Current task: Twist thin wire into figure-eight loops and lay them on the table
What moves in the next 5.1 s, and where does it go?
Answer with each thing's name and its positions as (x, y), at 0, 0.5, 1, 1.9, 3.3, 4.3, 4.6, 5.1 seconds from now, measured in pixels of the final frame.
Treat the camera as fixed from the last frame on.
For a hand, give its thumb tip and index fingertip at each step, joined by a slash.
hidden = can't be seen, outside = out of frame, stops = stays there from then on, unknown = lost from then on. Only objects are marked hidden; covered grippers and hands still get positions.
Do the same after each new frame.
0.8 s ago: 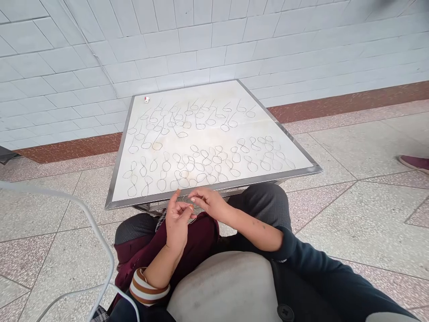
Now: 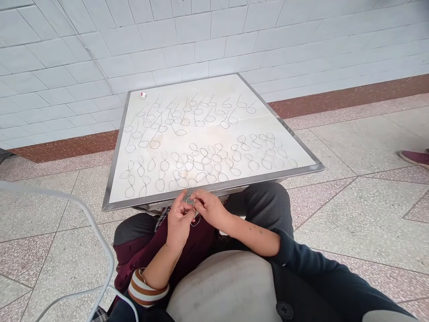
thin wire loop: (194, 216) (195, 217) (195, 218) (190, 208) (264, 160) (300, 147) (297, 155) (297, 155)
left hand: (196, 209)/(186, 190) (198, 210)/(188, 191) (197, 212)/(186, 192) (188, 204)/(179, 191) (193, 207)/(188, 197) (196, 205)/(189, 197) (196, 205)/(190, 197) (210, 217)/(217, 210)
right hand: (196, 201)/(191, 201) (197, 199)/(192, 200) (192, 202)/(187, 202) (192, 210)/(193, 210) (269, 158)/(266, 161) (309, 146)/(304, 149) (279, 185)/(272, 186) (239, 206)/(238, 209)

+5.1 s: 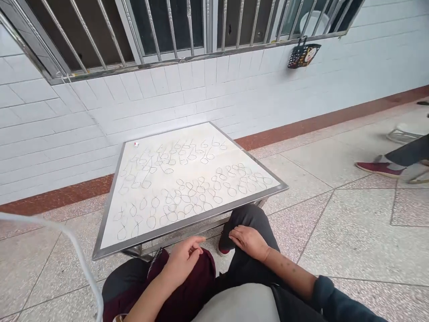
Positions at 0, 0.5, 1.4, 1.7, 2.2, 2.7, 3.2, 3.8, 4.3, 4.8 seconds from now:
thin wire loop: (166, 169) (166, 169) (166, 169) (166, 175) (155, 201) (170, 219) (171, 219) (176, 221) (184, 232) (182, 233)
left hand: (200, 249)/(206, 240) (196, 233)/(198, 228) (185, 230)/(188, 227) (187, 231)/(189, 228) (160, 225)/(161, 216) (166, 230)/(169, 222) (167, 229)/(171, 222) (172, 231)/(176, 228) (183, 234)/(184, 228) (181, 236)/(177, 227)
right hand: (231, 236)/(231, 240) (181, 176)/(179, 178) (172, 174)/(174, 170) (170, 174)/(172, 171) (170, 201)/(172, 201) (178, 230)/(179, 226) (180, 232)/(181, 228) (182, 232)/(182, 229) (187, 224)/(184, 224) (187, 225)/(185, 225)

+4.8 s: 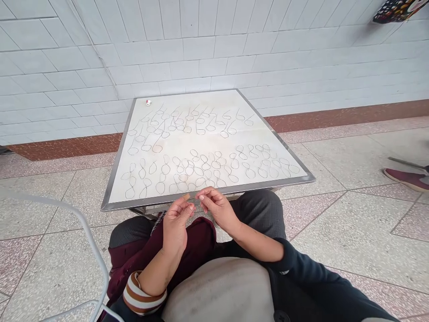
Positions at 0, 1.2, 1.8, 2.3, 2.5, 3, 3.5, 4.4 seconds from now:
thin wire loop: (195, 204) (193, 207) (193, 219) (198, 223) (199, 224) (200, 223) (197, 219) (202, 221)
left hand: (192, 206)/(188, 196) (186, 203)/(178, 192) (197, 210)/(189, 193) (204, 215)/(196, 196) (205, 216)/(198, 197) (201, 212)/(198, 199) (197, 210)/(191, 196) (204, 214)/(196, 196)
right hand: (200, 197)/(198, 196) (203, 199)/(198, 199) (206, 196)/(198, 187) (207, 208)/(199, 213) (207, 211)/(200, 216) (207, 209)/(201, 216) (202, 203)/(198, 205) (201, 203)/(196, 203)

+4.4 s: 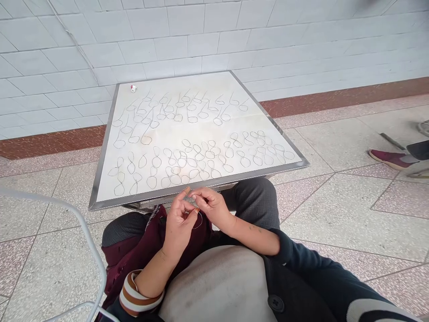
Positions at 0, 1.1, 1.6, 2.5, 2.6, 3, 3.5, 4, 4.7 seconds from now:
thin wire loop: (196, 216) (195, 214) (187, 211) (185, 209) (185, 208) (184, 210) (184, 208) (191, 209) (193, 209)
left hand: (198, 209)/(189, 190) (197, 208)/(189, 189) (186, 203)/(176, 188) (182, 202)/(171, 188) (180, 201)/(170, 188) (180, 201)/(172, 189) (182, 202)/(172, 188) (191, 206)/(180, 189) (190, 205)/(182, 190)
right hand: (195, 197)/(189, 197) (192, 197)/(191, 200) (189, 202)/(188, 196) (187, 205)/(189, 206) (189, 203)/(187, 207) (189, 204)/(187, 212) (191, 201)/(187, 203) (191, 199)/(191, 201) (193, 199)/(190, 199)

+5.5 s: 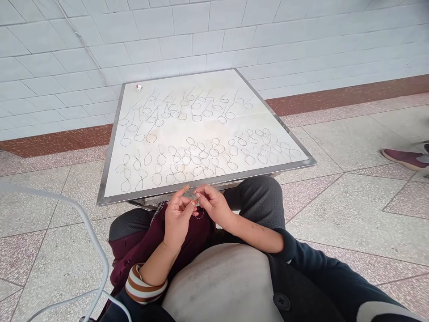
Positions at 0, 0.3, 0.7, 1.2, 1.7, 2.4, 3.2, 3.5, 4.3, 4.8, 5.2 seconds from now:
thin wire loop: (198, 207) (196, 208) (196, 208) (196, 208) (200, 211) (201, 213) (201, 209) (193, 202) stops
left hand: (196, 201)/(188, 187) (193, 200)/(185, 186) (195, 200)/(187, 185) (195, 200)/(184, 184) (201, 204)/(187, 183) (201, 204)/(183, 182) (200, 202)/(183, 183) (189, 196)/(176, 184) (189, 197)/(182, 186) stops

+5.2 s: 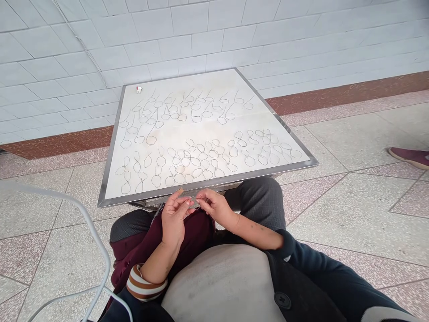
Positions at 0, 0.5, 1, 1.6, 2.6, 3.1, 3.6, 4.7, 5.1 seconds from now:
thin wire loop: (193, 201) (193, 201) (190, 203) (194, 205) (191, 203) (193, 201) (195, 198) (211, 184) (289, 128)
left hand: (189, 200)/(183, 190) (188, 200)/(182, 190) (187, 200)/(181, 190) (190, 203)/(184, 191) (190, 201)/(183, 190) (189, 200)/(182, 189) (187, 201)/(181, 188) (190, 198)/(188, 190) (200, 201)/(194, 194)
right hand: (198, 201)/(197, 201) (198, 201)/(196, 202) (194, 205)/(193, 203) (198, 202)/(193, 203) (194, 201)/(193, 204) (197, 200)/(194, 200) (199, 197)/(196, 196) (216, 184)/(214, 183) (302, 122)/(299, 123)

